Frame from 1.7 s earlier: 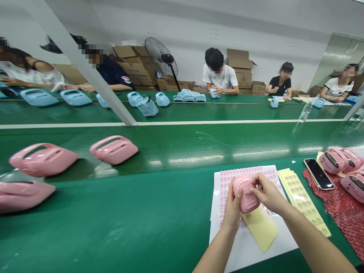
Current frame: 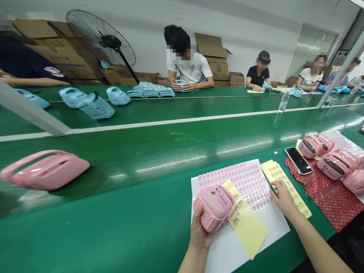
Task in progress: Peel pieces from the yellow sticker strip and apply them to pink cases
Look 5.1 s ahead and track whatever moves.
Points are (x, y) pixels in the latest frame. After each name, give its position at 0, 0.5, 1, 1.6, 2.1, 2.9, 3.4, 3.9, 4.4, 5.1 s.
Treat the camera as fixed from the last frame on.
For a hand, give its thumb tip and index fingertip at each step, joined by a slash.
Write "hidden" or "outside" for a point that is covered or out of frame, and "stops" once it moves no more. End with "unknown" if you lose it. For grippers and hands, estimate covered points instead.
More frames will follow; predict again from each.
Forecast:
pink plastic case with handle: (215, 207) (217, 206) (203, 204) (210, 205) (212, 209) (222, 219) (230, 226) (230, 227) (232, 227) (238, 157)
left hand: (205, 204)/(210, 196) (204, 203)/(215, 196) (186, 209)/(199, 192) (193, 207)/(205, 194) (198, 210)/(211, 196) (229, 239)/(211, 201) (235, 245)/(227, 207) (235, 245)/(226, 209) (236, 248)/(227, 209) (232, 228)/(232, 212)
right hand: (272, 190)/(269, 185) (242, 164)/(240, 167) (225, 194)/(227, 198) (221, 202)/(223, 206) (221, 205)/(223, 196) (240, 201)/(233, 192) (238, 215)/(227, 217) (238, 217)/(224, 216) (234, 219)/(230, 192) (243, 154)/(246, 155)

